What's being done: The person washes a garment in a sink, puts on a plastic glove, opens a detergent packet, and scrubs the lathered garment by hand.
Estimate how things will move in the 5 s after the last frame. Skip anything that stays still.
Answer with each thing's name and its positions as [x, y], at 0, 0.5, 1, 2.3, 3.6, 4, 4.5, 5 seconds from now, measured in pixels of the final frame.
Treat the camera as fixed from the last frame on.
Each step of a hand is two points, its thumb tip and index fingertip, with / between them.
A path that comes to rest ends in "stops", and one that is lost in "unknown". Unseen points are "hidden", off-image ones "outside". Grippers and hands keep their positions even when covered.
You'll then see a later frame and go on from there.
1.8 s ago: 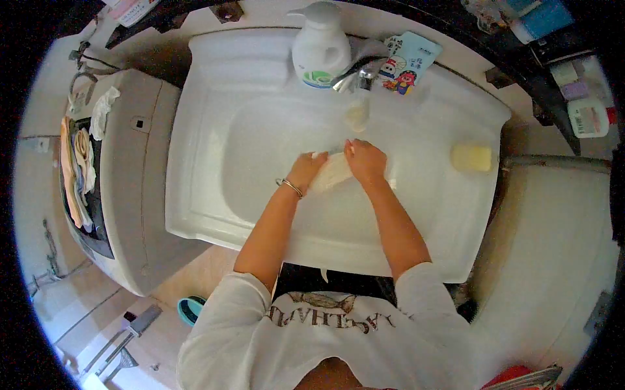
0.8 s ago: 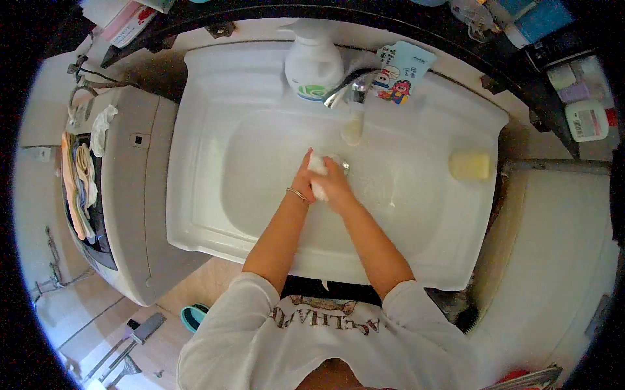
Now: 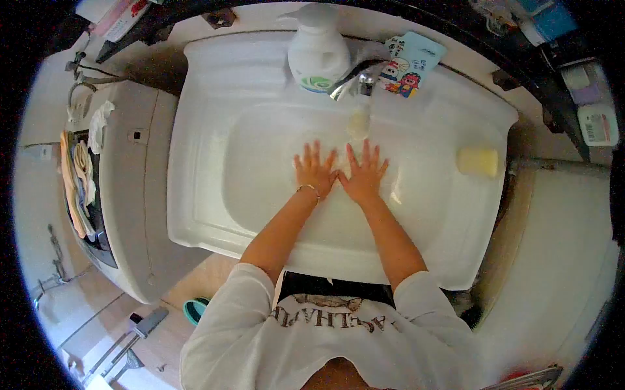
thin white garment: [339, 164] [327, 171] [330, 180] [336, 185] [335, 184] [333, 181] [333, 167] [335, 164]
left hand: [329, 166]/[324, 148] [322, 154]/[324, 152] [344, 189]/[343, 170] [335, 172]/[338, 172] [335, 173]/[340, 175] [309, 174]/[302, 163] [308, 190]/[307, 176] [305, 176]/[305, 157]
right hand: [343, 168]/[354, 146] [319, 168]/[327, 154] [332, 163]/[339, 165] [342, 155]/[354, 157] [335, 163]/[345, 166] [355, 189]/[358, 185] [361, 202]/[368, 191] [346, 182]/[360, 153]

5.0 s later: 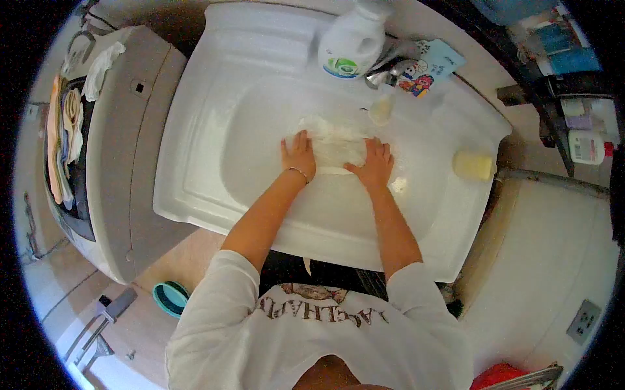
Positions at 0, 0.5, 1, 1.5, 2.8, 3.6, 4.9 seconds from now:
thin white garment: [338, 148] [339, 150] [324, 173] [343, 149] [313, 159] [337, 146] [339, 145]
left hand: [307, 156]/[308, 138] [329, 154]/[317, 134] [341, 154]/[349, 151] [327, 149]/[319, 126] [317, 138]/[329, 135] [334, 157]/[321, 132] [329, 154]/[329, 133]
right hand: [346, 166]/[363, 141] [347, 158]/[356, 133] [315, 153]/[322, 151] [363, 150]/[375, 138] [300, 169]/[309, 160] [343, 160]/[344, 140] [344, 158]/[348, 138]

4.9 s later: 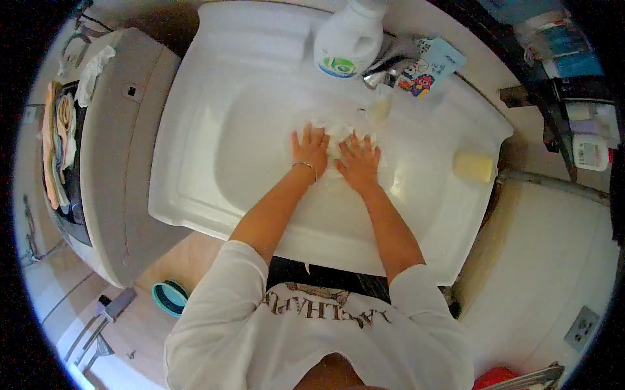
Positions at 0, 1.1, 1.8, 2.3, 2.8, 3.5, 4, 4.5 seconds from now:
thin white garment: [336, 146] [336, 168] [325, 166] [337, 168] [335, 150] [329, 154] [359, 143] [342, 159]
left hand: [326, 155]/[326, 134] [337, 158]/[336, 157] [322, 135]/[331, 139] [334, 150]/[339, 156] [329, 157]/[330, 131] [302, 160]/[304, 154] [292, 123]/[298, 115] [312, 164]/[313, 155]
right hand: [341, 160]/[345, 139] [340, 142]/[351, 139] [318, 159]/[322, 145] [348, 144]/[356, 142] [342, 164]/[343, 141] [353, 179]/[357, 173] [416, 172]/[414, 160] [360, 186]/[362, 165]

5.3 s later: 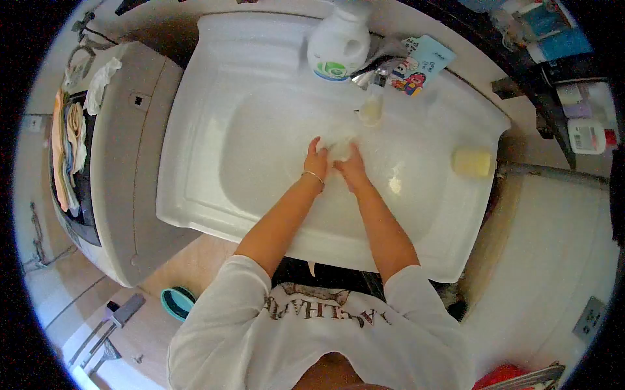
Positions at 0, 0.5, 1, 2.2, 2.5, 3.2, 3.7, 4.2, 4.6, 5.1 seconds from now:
thin white garment: [337, 149] [327, 171] [338, 149] [335, 168] [340, 149] [332, 151] [322, 173] [302, 191] [315, 169] [318, 182]
left hand: [324, 148]/[319, 139] [336, 165]/[342, 161] [332, 160]/[332, 140] [328, 157]/[328, 156] [329, 164]/[327, 135] [317, 172]/[318, 163] [332, 172]/[341, 169] [322, 174]/[320, 157] [319, 151]/[333, 129] [305, 162]/[324, 146]
right hand: [337, 160]/[349, 140] [326, 148]/[336, 152] [340, 168]/[344, 144] [353, 146]/[360, 147] [349, 164]/[357, 141] [352, 175]/[347, 165] [309, 201]/[311, 187] [305, 238]/[301, 226] [347, 177]/[344, 172] [362, 154]/[359, 150]

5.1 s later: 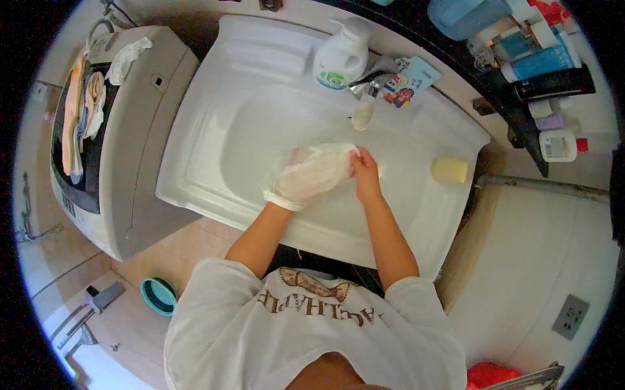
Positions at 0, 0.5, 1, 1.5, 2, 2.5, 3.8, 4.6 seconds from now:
thin white garment: [311, 174] [276, 170] [273, 173] [284, 171] [305, 173] [307, 172] [309, 214] [303, 229]
light blue cartoon detergent pouch: [410, 82] [410, 82] [410, 82] [410, 82] [412, 80] [426, 153] [365, 192] [372, 197]
left hand: [302, 155]/[320, 142] [266, 146]/[293, 141] [258, 150]/[285, 142] [271, 144]/[301, 139] [301, 148]/[327, 146] [302, 141]/[327, 140] [317, 172]/[352, 161] [310, 196]/[359, 170]
right hand: [352, 153]/[350, 150] [346, 173]/[346, 163] [337, 166]/[333, 156] [352, 162]/[351, 153] [403, 94]/[417, 93] [440, 155]/[444, 148] [382, 209]/[393, 167] [390, 191]/[410, 165]

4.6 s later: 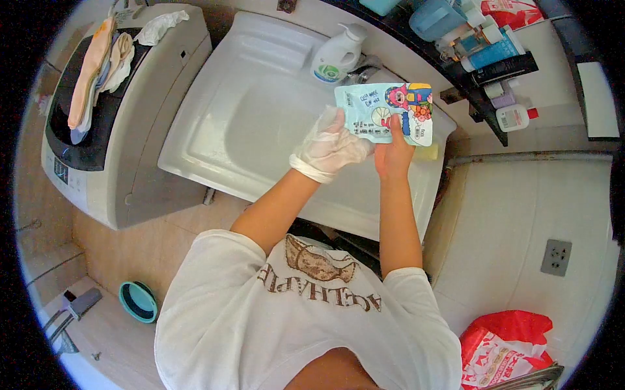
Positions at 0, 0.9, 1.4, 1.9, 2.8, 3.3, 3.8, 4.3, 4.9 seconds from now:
thin white garment: [329, 148] [336, 138] [335, 141] [336, 142] [329, 130] [333, 124] [326, 129] [326, 128] [334, 125]
light blue cartoon detergent pouch: [385, 113] [398, 117] [400, 111] [399, 111] [384, 91] [390, 98] [377, 100] [372, 93] [396, 100]
left hand: [342, 107]/[372, 101] [368, 120]/[369, 108] [369, 134]/[369, 115] [363, 128]/[370, 117] [329, 93]/[368, 90] [346, 86]/[369, 84] [340, 91]/[362, 88] [337, 95]/[354, 92] [356, 100]/[365, 97]
right hand: [394, 117]/[405, 103] [404, 100]/[406, 116] [406, 93]/[409, 111] [405, 92]/[406, 100] [396, 96]/[400, 87] [441, 109]/[413, 92] [401, 99]/[400, 90] [404, 107]/[395, 92] [377, 111]/[386, 79]

